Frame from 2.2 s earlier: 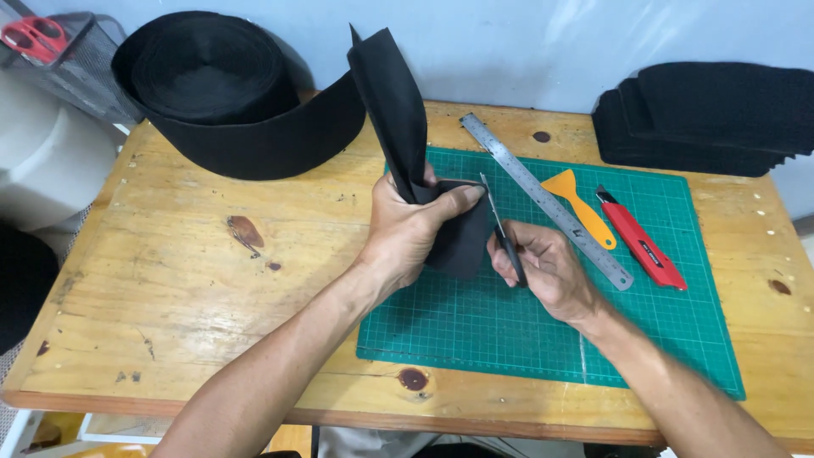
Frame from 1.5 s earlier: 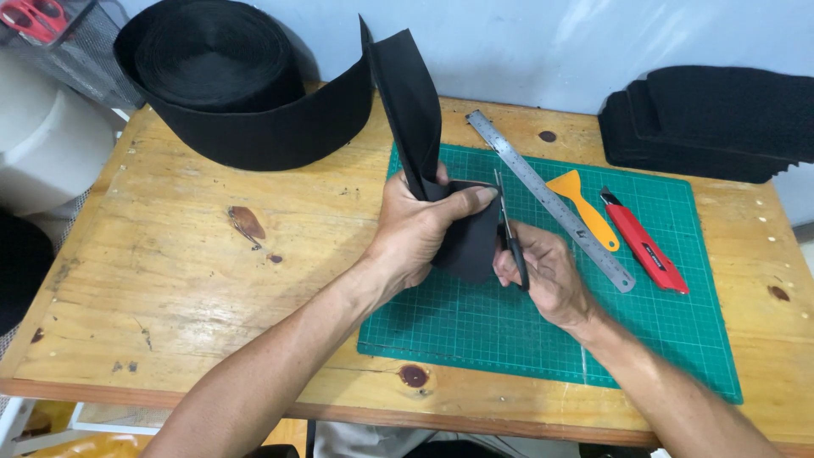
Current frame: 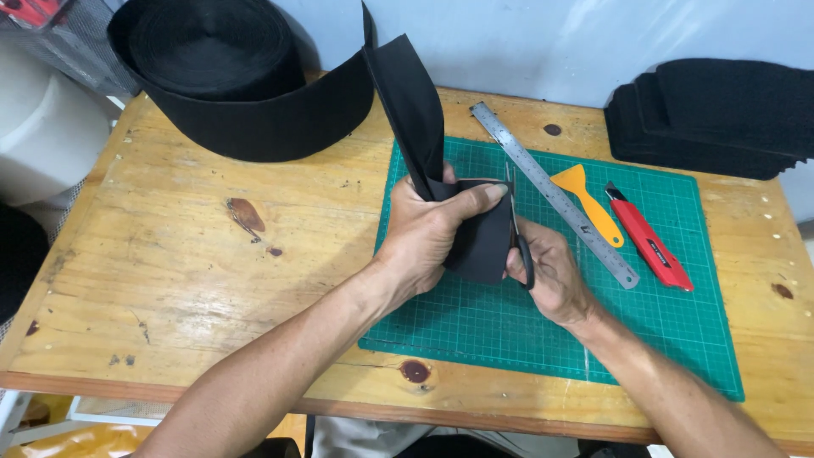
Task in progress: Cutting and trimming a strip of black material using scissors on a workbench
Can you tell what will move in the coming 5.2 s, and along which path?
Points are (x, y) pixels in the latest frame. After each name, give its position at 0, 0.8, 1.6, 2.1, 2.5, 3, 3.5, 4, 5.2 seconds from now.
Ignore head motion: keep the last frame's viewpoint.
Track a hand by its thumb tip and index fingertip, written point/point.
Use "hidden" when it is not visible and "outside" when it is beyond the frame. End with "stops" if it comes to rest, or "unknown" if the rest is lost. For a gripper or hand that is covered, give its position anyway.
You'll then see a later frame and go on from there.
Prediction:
right hand: (499, 246)/(491, 267) (490, 248)/(490, 263) (491, 244)/(484, 261) (495, 247)/(490, 260) (491, 237)/(475, 245) (489, 242)/(473, 235) (496, 244)/(491, 261) (501, 254)/(499, 266) (495, 249)/(490, 265)

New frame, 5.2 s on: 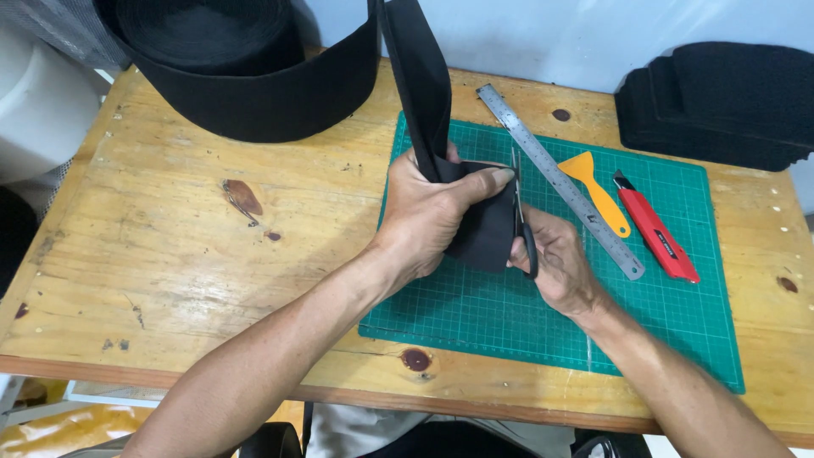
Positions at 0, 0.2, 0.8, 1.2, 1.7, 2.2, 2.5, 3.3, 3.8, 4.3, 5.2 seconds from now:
black-handled scissors: (521, 216) (520, 216) (520, 217) (518, 217) (516, 221) (515, 222) (514, 224) (511, 229) (510, 232) stops
left hand: (512, 173)/(473, 164) (508, 173)/(469, 164) (497, 172)/(461, 158) (492, 172)/(457, 154) (495, 179)/(461, 155) (482, 179)/(454, 156) (479, 182)/(456, 155) (471, 182)/(451, 151) (471, 189)/(450, 160) (469, 189)/(451, 159) (467, 193)/(453, 167)
right hand: (502, 235)/(495, 253) (502, 235)/(494, 252) (505, 240)/(503, 258) (507, 242)/(504, 261) (507, 246)/(506, 264) (507, 248)/(511, 267) (504, 250)/(512, 271) (501, 256)/(513, 276) (499, 260)/(508, 276) stops

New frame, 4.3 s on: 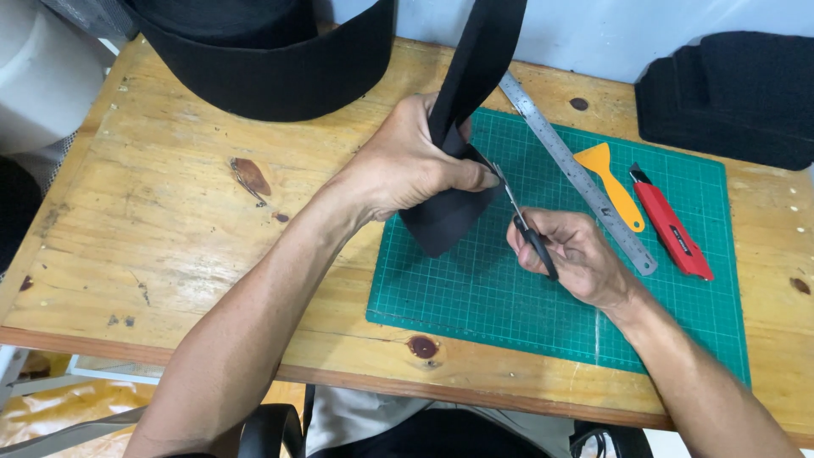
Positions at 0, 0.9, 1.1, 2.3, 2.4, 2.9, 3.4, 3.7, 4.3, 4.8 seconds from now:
black fabric strip: (448, 123) (451, 127) (449, 128) (436, 111) (433, 107) (462, 128) (449, 128) (470, 150) (417, 114) (458, 148)
black-handled scissors: (524, 223) (524, 226) (523, 225) (546, 199) (528, 231) (586, 144) (633, 149) (599, 159) (656, 146) (561, 179)
left hand: (486, 173)/(469, 142) (484, 177)/(471, 150) (484, 178)/(470, 151) (485, 165)/(447, 128) (489, 149)/(447, 114) (523, 167)/(493, 152) (520, 144)/(487, 136) (534, 177)/(515, 172) (500, 124)/(457, 120) (543, 172)/(520, 168)
right hand: (512, 251)/(521, 264) (511, 254)/(522, 266) (512, 253)/(523, 267) (546, 226)/(554, 252) (522, 246)/(555, 275) (539, 172)/(553, 161) (586, 168)/(613, 157) (563, 176)/(595, 162) (631, 164)/(615, 193) (529, 198)/(553, 184)

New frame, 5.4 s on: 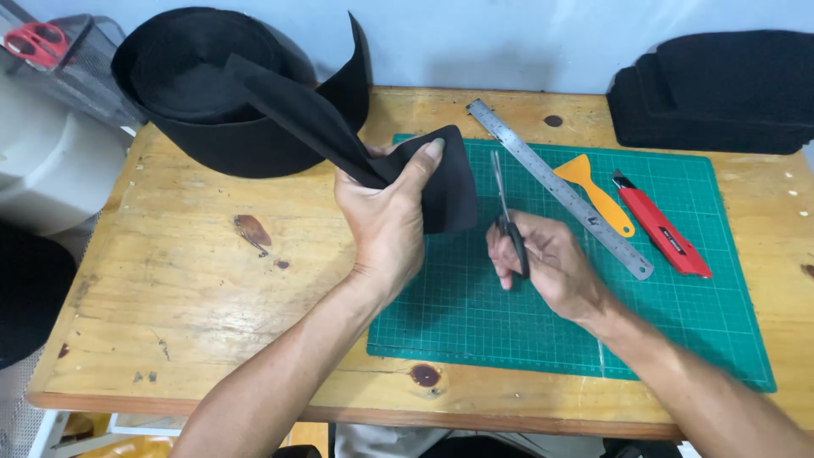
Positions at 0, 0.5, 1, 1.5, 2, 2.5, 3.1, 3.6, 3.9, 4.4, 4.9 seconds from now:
black fabric strip: (359, 163) (374, 165) (376, 165) (385, 170) (392, 171) (397, 169) (454, 185) (450, 179) (447, 169) (497, 270) (456, 265)
black-handled scissors: (507, 219) (495, 226) (496, 226) (504, 225) (506, 220) (512, 210) (551, 187) (562, 182) (536, 193) (551, 183) (524, 205)
left hand: (436, 144)/(390, 156) (461, 156)/(402, 155) (462, 157)/(399, 156) (466, 165)/(407, 160) (471, 168)/(414, 161) (475, 172)/(417, 160) (508, 218)/(464, 175) (508, 215)/(465, 174) (446, 132)/(430, 124) (517, 213)/(502, 186) (479, 171)/(460, 173)
right hand: (492, 236)/(495, 261) (477, 244)/(481, 267) (483, 242)/(484, 268) (488, 239)/(488, 267) (490, 233)/(495, 262) (501, 225)/(509, 256) (525, 214)/(557, 162) (529, 211)/(561, 173) (523, 235)/(542, 199) (524, 214)/(560, 179) (506, 232)/(509, 234)

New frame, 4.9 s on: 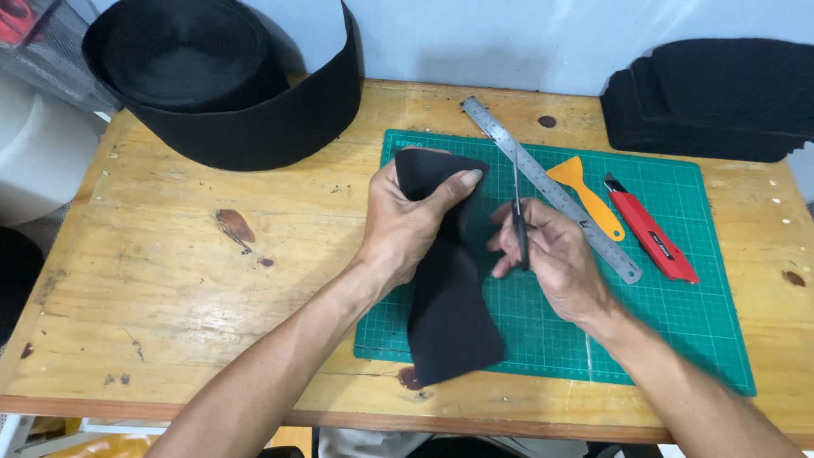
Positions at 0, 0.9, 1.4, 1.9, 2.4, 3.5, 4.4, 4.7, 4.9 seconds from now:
black fabric strip: (448, 267) (445, 265) (446, 265) (446, 265) (442, 263) (458, 274) (470, 283) stops
black-handled scissors: (518, 207) (506, 223) (504, 226) (504, 226) (507, 229) stops
left hand: (473, 171)/(454, 173) (464, 170)/(437, 178) (463, 172)/(434, 172) (464, 173)/(435, 171) (464, 175)/(438, 172) (469, 180)/(440, 186) (476, 185)/(449, 194) (477, 184)/(449, 191) (482, 187)/(454, 193)
right hand: (499, 235)/(502, 236) (492, 243)/(508, 268) (488, 248)/(508, 272) (489, 250)/(506, 274) (490, 252)/(511, 276) (490, 253)/(498, 273) (489, 244)/(497, 267) stops

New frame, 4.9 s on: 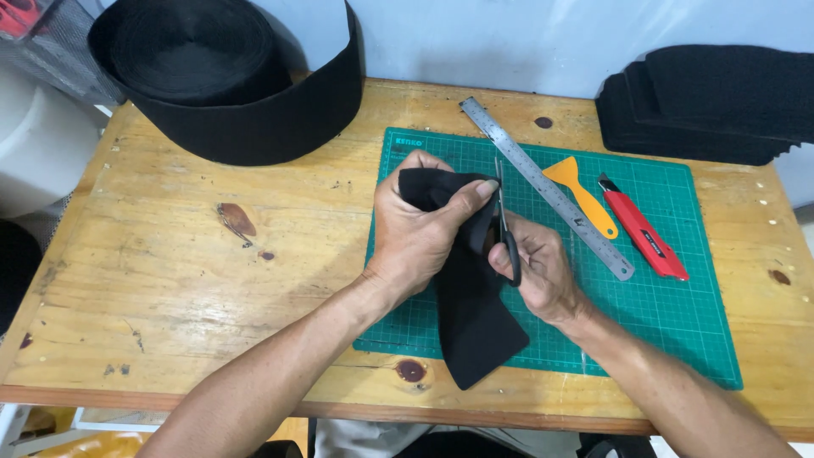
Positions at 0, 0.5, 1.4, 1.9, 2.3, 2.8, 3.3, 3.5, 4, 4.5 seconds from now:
black fabric strip: (467, 276) (456, 272) (440, 269) (435, 271) (434, 271) (435, 271) (427, 268) (422, 268) (412, 265) (407, 265)
left hand: (481, 182)/(454, 188) (479, 181)/(455, 183) (474, 184)/(455, 178) (470, 184)/(454, 178) (469, 184)/(450, 177) (470, 186)/(451, 179) (468, 187)/(452, 178) (469, 193)/(454, 181) (465, 198)/(450, 183) (465, 198)/(451, 182)
right hand: (485, 234)/(491, 263) (491, 242)/(492, 271) (501, 250)/(491, 275) (498, 256)/(491, 274) (494, 252)/(490, 277) (495, 250)/(493, 279) (493, 255)/(497, 279) (490, 259)/(497, 282) (491, 260)/(503, 284) (494, 263)/(505, 287)

